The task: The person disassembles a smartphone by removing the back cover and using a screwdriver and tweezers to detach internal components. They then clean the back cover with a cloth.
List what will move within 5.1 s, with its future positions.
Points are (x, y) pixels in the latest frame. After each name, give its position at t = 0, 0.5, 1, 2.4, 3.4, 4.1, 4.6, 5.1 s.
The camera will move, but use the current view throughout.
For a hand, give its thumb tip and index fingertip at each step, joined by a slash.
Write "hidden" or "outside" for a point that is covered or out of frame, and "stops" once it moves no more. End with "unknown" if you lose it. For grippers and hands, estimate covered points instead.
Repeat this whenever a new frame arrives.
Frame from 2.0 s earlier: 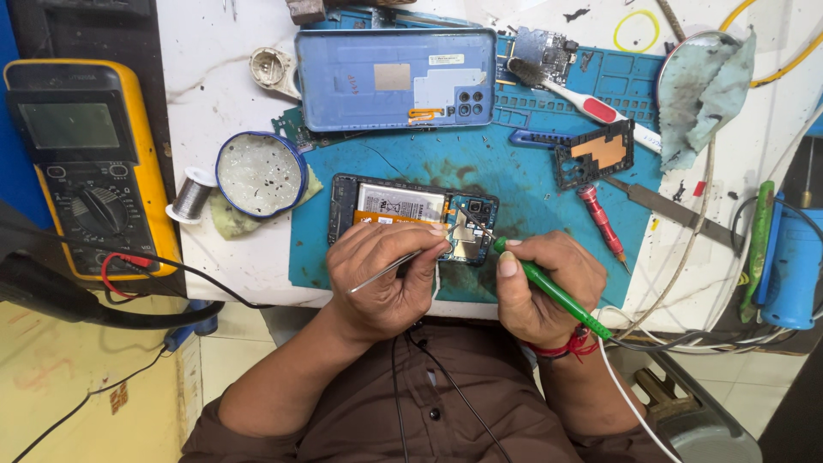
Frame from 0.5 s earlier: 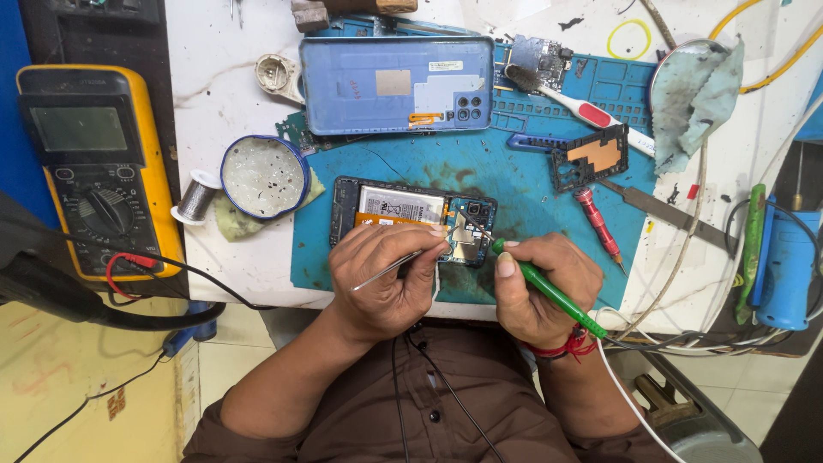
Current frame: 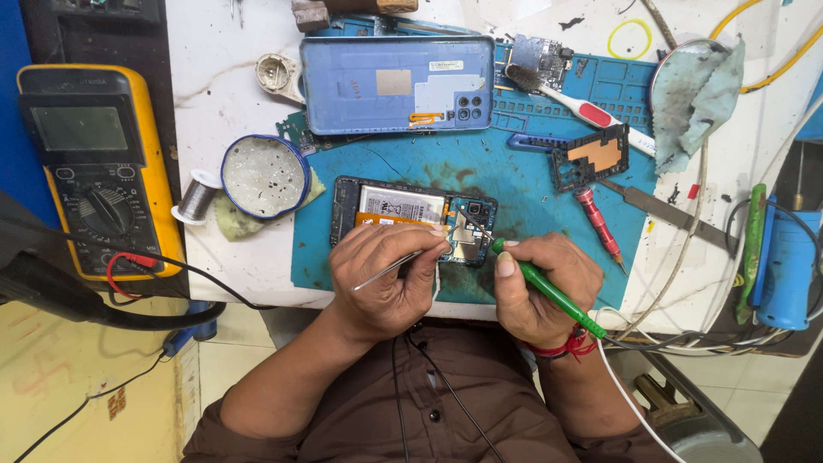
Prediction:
green soldering iron: (545, 287) (544, 286) (545, 287) (559, 332) (525, 274) (541, 289) (533, 298) (543, 290)
metal tweezers: (391, 266) (391, 268) (391, 269) (367, 249) (342, 184) (396, 254) (399, 260) (393, 260)
right hand: (507, 253)/(515, 250) (506, 252)/(515, 248) (509, 254)/(517, 250) (523, 283)/(538, 263) (475, 272)/(511, 234) (518, 259)/(523, 247) (502, 265)/(514, 262) (509, 256)/(526, 250)

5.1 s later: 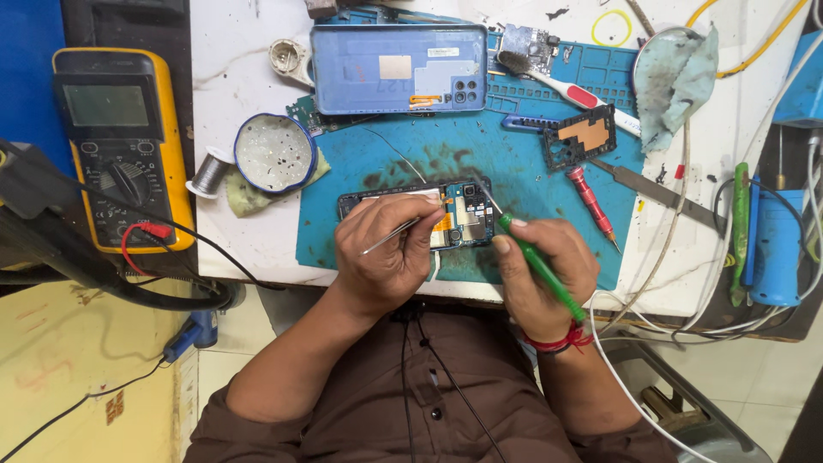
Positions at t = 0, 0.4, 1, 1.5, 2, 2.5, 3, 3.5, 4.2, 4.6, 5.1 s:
green soldering iron: (538, 264) (540, 264) (536, 261) (535, 261) (535, 261) (536, 260) (544, 256) (563, 249) (571, 252) (567, 253) (548, 266)
metal tweezers: (395, 233) (395, 234) (397, 235) (399, 235) (398, 235) (398, 236) (393, 236) (400, 191) (442, 144) (429, 143) (429, 143)
green circuit board: (307, 116) (307, 116) (307, 116) (307, 116) (307, 116) (307, 116) (307, 116) (307, 116) (309, 113) (331, 128) (331, 128)
left hand: (442, 211)/(428, 205) (441, 210)/(428, 205) (441, 211)/(428, 207) (442, 211)/(430, 207) (441, 212)/(429, 208) (442, 211)/(429, 209) (441, 212)/(427, 206) (388, 170)/(398, 131) (435, 160)/(415, 140) (455, 256)/(433, 177) (442, 266)/(435, 212)
right hand: (504, 233)/(520, 226) (506, 235)/(514, 232) (501, 231)/(510, 230) (501, 233)/(508, 230) (502, 233)/(510, 230) (503, 230)/(508, 229) (517, 232)/(532, 220) (534, 232)/(544, 215) (551, 236)/(559, 220) (542, 237)/(552, 221) (521, 243)/(526, 237)

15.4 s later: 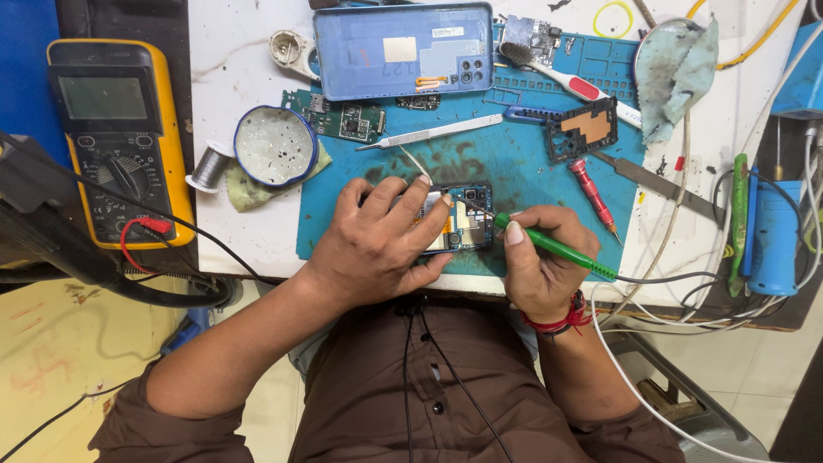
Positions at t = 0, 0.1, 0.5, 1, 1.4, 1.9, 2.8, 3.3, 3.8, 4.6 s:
green soldering iron: (548, 244) (548, 245) (548, 244) (548, 243) (554, 245) (548, 242) (795, 283) hidden hidden hidden
metal tweezers: (432, 131) (432, 131) (432, 131) (432, 131) (432, 131) (432, 131) (432, 131) (432, 131) (432, 131) (635, 127)
opened smartphone: (419, 219) (419, 219) (420, 218) (419, 217) (419, 216) (419, 216) (441, 224) (445, 223) (437, 223) (430, 224)
left hand: (447, 254)/(443, 199) (447, 254)/(443, 199) (447, 254)/(444, 198) (448, 253)/(444, 197) (447, 253)/(444, 197) (447, 253)/(445, 197) (454, 253)/(450, 183) (455, 255)/(453, 184) (451, 256)/(447, 185) (451, 255)/(440, 188)
right hand: (516, 221)/(520, 216) (517, 221)/(520, 216) (517, 221)/(521, 215) (518, 221)/(522, 215) (523, 221)/(526, 216) (517, 220)/(522, 215) (799, 247)/(790, 233) outside unknown

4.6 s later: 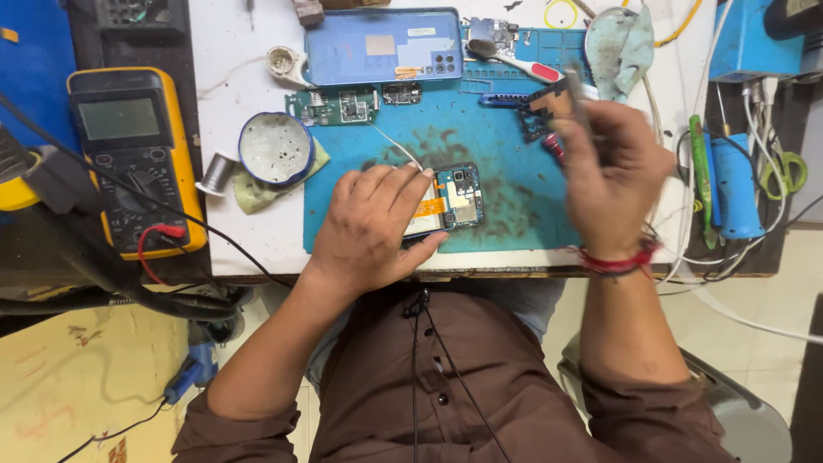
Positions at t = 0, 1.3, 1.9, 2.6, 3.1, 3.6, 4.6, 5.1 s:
metal tweezers: (577, 103) (661, 127) (558, 228) (497, 244) (486, 262) (487, 264) hidden hidden
opened smartphone: (418, 205) (411, 210) (392, 234) stops
light blue cloth: (621, 51) (638, 84) (458, 251) (457, 260) (461, 268) (456, 279) (467, 273) (479, 256)
left hand: (440, 233)/(424, 171) (447, 241)/(428, 177) (449, 222)/(461, 208) (442, 261)/(456, 224) (446, 274)/(453, 267) (444, 284)/(447, 277) (439, 277)/(459, 267) (455, 260)/(469, 246)
right hand: (564, 119)/(578, 104) (646, 149)/(662, 142) (545, 247)/(561, 223) (518, 258)/(522, 246) (503, 272)/(493, 262) (500, 277)/(504, 263) (493, 270)/(483, 269) (488, 269)/(500, 263)

